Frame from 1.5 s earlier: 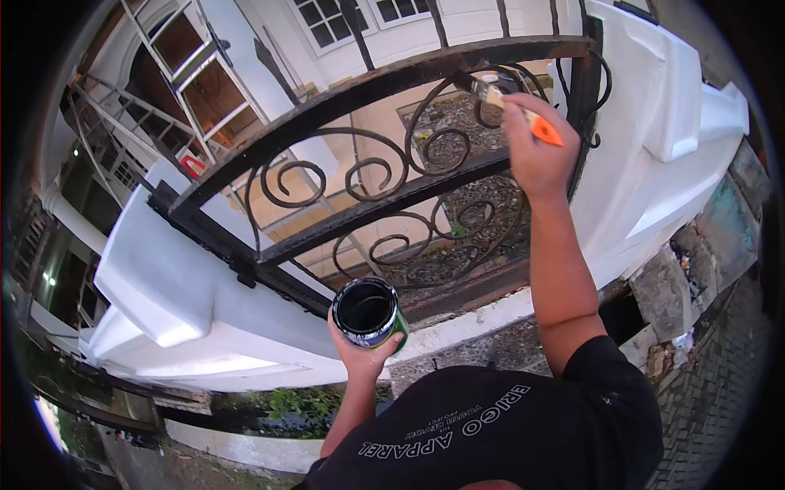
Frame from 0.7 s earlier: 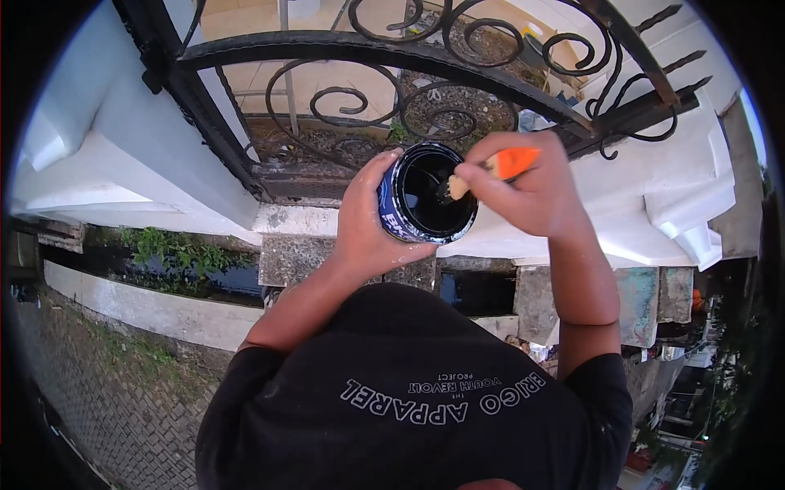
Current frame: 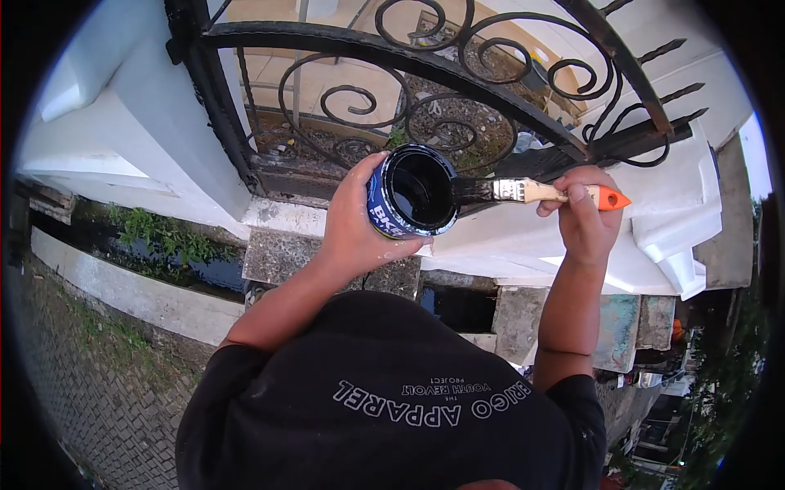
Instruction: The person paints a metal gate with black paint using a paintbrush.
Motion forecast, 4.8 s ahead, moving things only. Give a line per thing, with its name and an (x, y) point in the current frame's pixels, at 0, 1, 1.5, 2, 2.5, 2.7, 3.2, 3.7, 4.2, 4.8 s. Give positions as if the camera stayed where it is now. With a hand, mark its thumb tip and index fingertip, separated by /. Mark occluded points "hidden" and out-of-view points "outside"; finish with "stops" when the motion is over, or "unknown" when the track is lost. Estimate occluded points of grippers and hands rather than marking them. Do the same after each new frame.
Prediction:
paintbrush with orange-tipped wooden handle: (540, 191) (615, 116) (632, 94) (636, 96) (631, 100) (598, 56) (573, 45) (614, 77) (593, 50) (628, 82)
open can of black paint: (413, 192) (320, 161) (251, 148) (246, 149) (247, 150) (246, 150) (253, 154) (266, 154) (272, 158) (288, 162)
left hand: (425, 238)/(384, 157) (348, 217)/(292, 127) (278, 196)/(228, 117) (271, 197)/(227, 120) (272, 198)/(228, 121) (271, 199)/(226, 123) (278, 199)/(234, 124) (291, 202)/(243, 123) (298, 210)/(248, 127) (312, 217)/(263, 127)
right hand: (569, 186)/(561, 186) (621, 147)/(624, 131) (620, 83)/(626, 78) (625, 81)/(630, 75) (628, 97)/(631, 92) (591, 64)/(602, 56) (570, 49)/(577, 43) (608, 73)/(607, 66) (601, 61)/(606, 56) (626, 88)/(628, 82)

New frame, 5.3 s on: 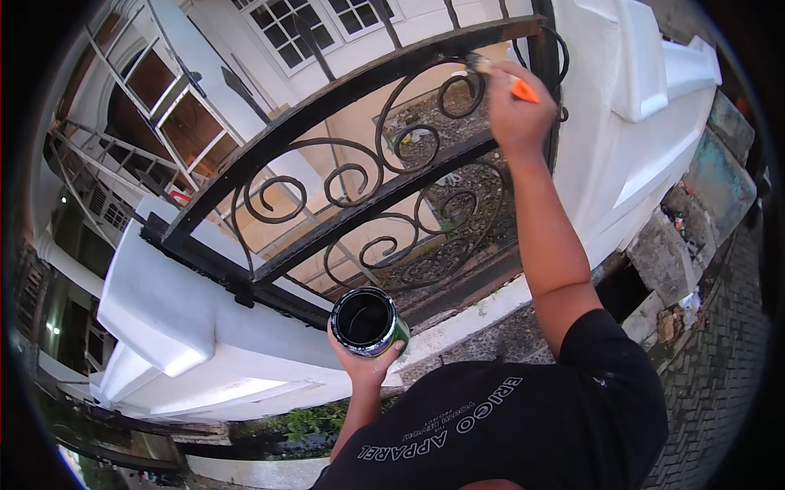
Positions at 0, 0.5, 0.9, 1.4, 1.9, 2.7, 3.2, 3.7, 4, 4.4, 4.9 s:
paintbrush with orange-tipped wooden handle: (495, 73) (420, 245) (394, 275) (458, 239) (485, 116) (467, 86) (472, 77) (438, 84) (473, 72) (420, 124) (494, 213)
open can of black paint: (367, 322) (395, 301) (392, 304) (381, 298) (378, 305) (338, 333) (338, 333) (347, 328) (358, 323) (385, 309) (462, 272)
left hand: (402, 343)/(338, 311) (423, 328)/(361, 291) (416, 331)/(361, 294) (408, 322)/(352, 289) (411, 329)/(349, 296) (373, 349)/(314, 324) (373, 351)/(315, 324) (384, 345)/(322, 320) (396, 339)/(331, 316) (424, 324)/(354, 303) (491, 296)/(424, 265)
right hand: (492, 75)/(491, 70) (420, 223)/(418, 226) (389, 264)/(392, 265) (470, 211)/(463, 220) (518, 119)/(503, 115) (459, 90)/(455, 83) (451, 81)/(451, 75) (429, 92)/(430, 87) (476, 72)/(476, 66) (424, 126)/(422, 121) (492, 189)/(490, 195)

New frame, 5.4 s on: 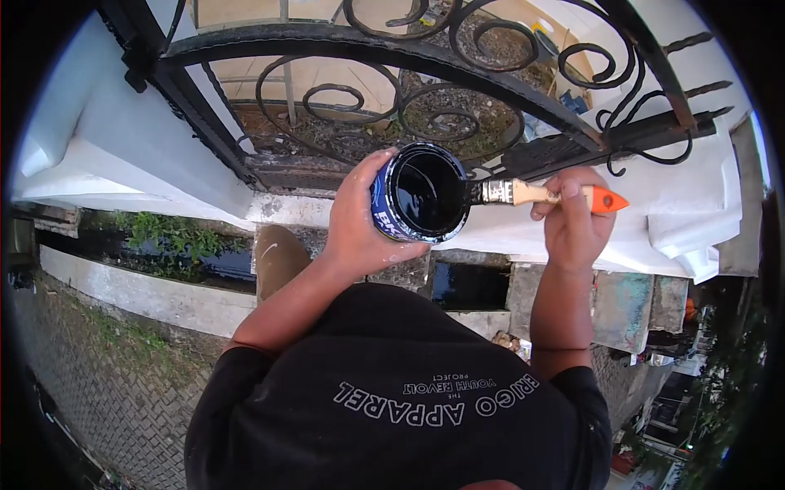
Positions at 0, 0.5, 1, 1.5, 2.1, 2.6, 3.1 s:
paintbrush with orange-tipped wooden handle: (534, 194) (576, 179) (681, 150) (591, 161) (475, 231) (524, 219) (539, 170)
open can of black paint: (421, 194) (411, 190) (355, 193) (369, 195) (421, 234) (412, 221) (405, 186)
left hand: (425, 242)/(388, 156) (430, 243)/(376, 152) (386, 244)/(321, 159) (397, 246)/(334, 157) (422, 275)/(394, 194) (415, 264)/(381, 185) (424, 239)/(372, 149)
right hand: (565, 184)/(556, 185) (603, 191)/(594, 179) (678, 141)/(681, 135) (619, 171)/(609, 160) (477, 220)/(474, 226) (559, 207)/(550, 207) (570, 173)/(560, 170)

